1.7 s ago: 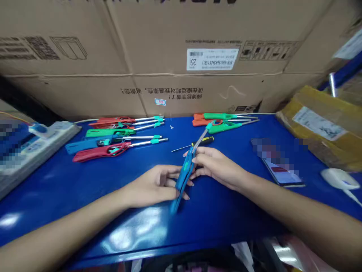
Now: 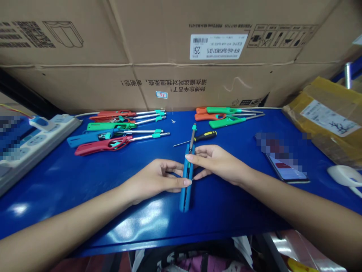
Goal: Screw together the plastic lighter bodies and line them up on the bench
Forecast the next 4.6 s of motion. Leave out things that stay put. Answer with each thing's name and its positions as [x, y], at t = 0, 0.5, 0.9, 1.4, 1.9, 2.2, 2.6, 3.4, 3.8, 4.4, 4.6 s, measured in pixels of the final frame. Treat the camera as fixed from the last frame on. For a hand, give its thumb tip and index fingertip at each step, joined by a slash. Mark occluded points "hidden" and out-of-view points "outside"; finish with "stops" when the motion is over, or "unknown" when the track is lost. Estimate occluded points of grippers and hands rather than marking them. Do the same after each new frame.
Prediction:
blue utility lighter: [188, 172] [182, 167] [178, 159] [179, 160] [181, 162] [183, 162] [183, 163] [183, 163] [185, 161] [143, 156] [146, 156]
left hand: [195, 184]/[194, 177] [183, 183]/[184, 168] [161, 169]/[171, 157] [162, 168]/[172, 157] [163, 169]/[174, 156] [168, 168]/[177, 154] [169, 167]/[179, 154] [172, 167]/[181, 155] [175, 170]/[181, 155] [138, 160]/[154, 140] [151, 159]/[163, 151]
right hand: [183, 157]/[188, 161] [194, 150]/[199, 149] [198, 149]/[188, 146] [197, 143]/[188, 144] [202, 156]/[197, 156] [195, 169]/[185, 164] [192, 171]/[182, 164] [191, 171]/[180, 163] [204, 156]/[192, 147] [204, 146]/[195, 138] [207, 144]/[197, 136]

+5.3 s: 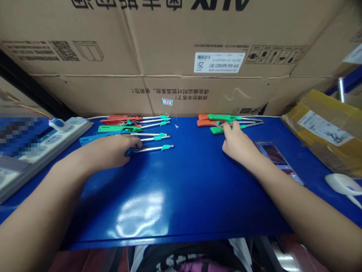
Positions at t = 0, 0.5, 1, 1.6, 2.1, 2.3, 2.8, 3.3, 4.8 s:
blue utility lighter: [129, 151] [118, 156] [118, 156] [118, 156] [118, 156] [118, 156] [119, 154] [115, 154] [112, 154]
green utility lighter: [232, 128] [221, 137] [217, 140] [202, 164] [203, 163] [201, 164] [202, 163] [202, 163] [185, 167]
black and yellow screwdriver: [201, 141] [203, 140] [208, 138] [213, 149] [212, 130] [208, 113] [209, 108] [204, 109] [174, 144]
red utility lighter: [120, 146] [120, 146] [120, 146] [120, 146] [120, 146] [120, 146] [110, 144] [117, 143] [114, 144]
blue utility lighter: [110, 138] [110, 138] [110, 138] [110, 138] [110, 138] [110, 138] [99, 138] [110, 132] [113, 135]
left hand: [126, 151]/[140, 150] [173, 159]/[178, 152] [186, 172]/[194, 160] [187, 173]/[191, 156] [187, 178]/[187, 164] [185, 176]/[186, 165] [144, 141]/[142, 126] [116, 136]/[119, 124] [189, 173]/[191, 165]
right hand: [228, 139]/[222, 128] [210, 148]/[207, 143] [215, 145]/[206, 139] [208, 156]/[201, 147] [211, 137]/[204, 115] [208, 124]/[205, 107] [203, 111]/[208, 101] [195, 119]/[198, 101] [162, 146]/[179, 142]

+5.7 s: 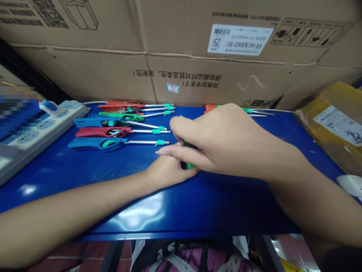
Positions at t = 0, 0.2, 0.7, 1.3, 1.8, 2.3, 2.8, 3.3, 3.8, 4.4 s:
green utility lighter: [192, 164] [201, 160] [207, 158] [207, 158] [208, 158] [206, 159] [208, 157] [201, 159] [206, 158] [206, 158]
black and yellow screwdriver: [186, 145] [199, 141] [196, 136] [203, 132] [200, 137] [199, 139] [200, 139] [198, 136] [197, 142] [199, 138]
left hand: [198, 164]/[201, 153] [199, 168]/[198, 159] [198, 166]/[195, 159] [199, 167]/[193, 161] [199, 167]/[194, 161] [200, 167]/[195, 160] [200, 167]/[193, 161] [200, 167]/[198, 158] stops
right hand: [179, 142]/[179, 134] [191, 135]/[187, 129] [186, 130]/[193, 128] [192, 130]/[189, 126] [185, 127]/[192, 125] [193, 136]/[192, 134] [192, 128]/[193, 127] [192, 135]/[188, 128] [191, 134]/[188, 135] [192, 134]/[194, 133]

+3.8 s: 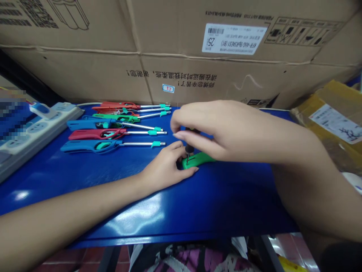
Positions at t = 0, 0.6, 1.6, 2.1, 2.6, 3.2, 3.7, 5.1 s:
green utility lighter: [201, 159] [201, 159] [198, 160] [198, 160] [202, 158] [205, 159] [207, 159] [191, 163]
black and yellow screwdriver: [190, 144] [193, 139] [191, 138] [189, 138] [192, 136] [192, 134] [194, 135] [192, 138]
left hand: [196, 168]/[191, 160] [196, 168]/[194, 159] [196, 167]/[193, 159] [196, 168]/[194, 157] [196, 168]/[193, 157] [190, 169]/[187, 163] stops
right hand: [183, 136]/[181, 136] [185, 135]/[187, 134] [185, 143]/[183, 133] [184, 139]/[181, 132] [186, 135]/[182, 130] [184, 140]/[184, 131] [185, 136]/[187, 131] [183, 146]/[173, 126]

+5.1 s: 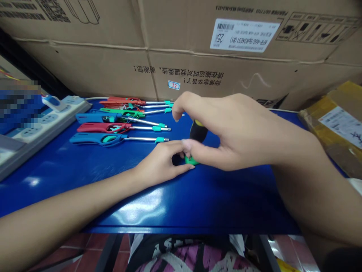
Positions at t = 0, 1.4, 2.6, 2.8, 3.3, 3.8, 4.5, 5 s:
green utility lighter: [193, 160] [213, 155] [218, 155] [218, 155] [218, 155] [218, 155] [214, 152] [195, 158]
black and yellow screwdriver: [196, 134] [210, 127] [228, 133] [228, 132] [228, 131] [229, 128] [218, 130] [211, 116]
left hand: [193, 166]/[187, 160] [193, 167]/[189, 161] [193, 157]/[182, 156] [197, 144]/[187, 148] [184, 121]/[182, 120] [185, 115]/[183, 111] [206, 161]/[201, 154] [188, 169]/[180, 164]
right hand: [187, 141]/[178, 122] [218, 104]/[218, 105] [236, 121]/[232, 122] [235, 121]/[232, 121] [235, 121]/[232, 121] [237, 118]/[233, 121] [222, 136]/[216, 133] [206, 160]/[212, 161]

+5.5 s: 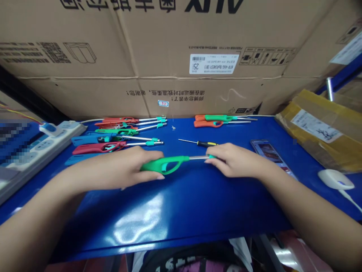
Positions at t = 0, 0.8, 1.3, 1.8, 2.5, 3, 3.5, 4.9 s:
green utility lighter: [170, 164] [191, 163] [193, 162] [192, 169] [192, 172] [193, 174] [194, 177] [186, 172]
left hand: [165, 179]/[164, 173] [192, 178]/[191, 168] [193, 176]/[192, 161] [200, 175]/[200, 168] [200, 174]/[201, 169] [199, 172]/[202, 173] [199, 174]/[202, 175] [192, 179]/[190, 176]
right hand: [204, 162]/[212, 167] [209, 129]/[202, 144] [207, 134]/[207, 145] [193, 157]/[191, 156] [195, 162]/[194, 158] [196, 165]/[195, 163] [196, 164]/[194, 164] [189, 169]/[199, 167]

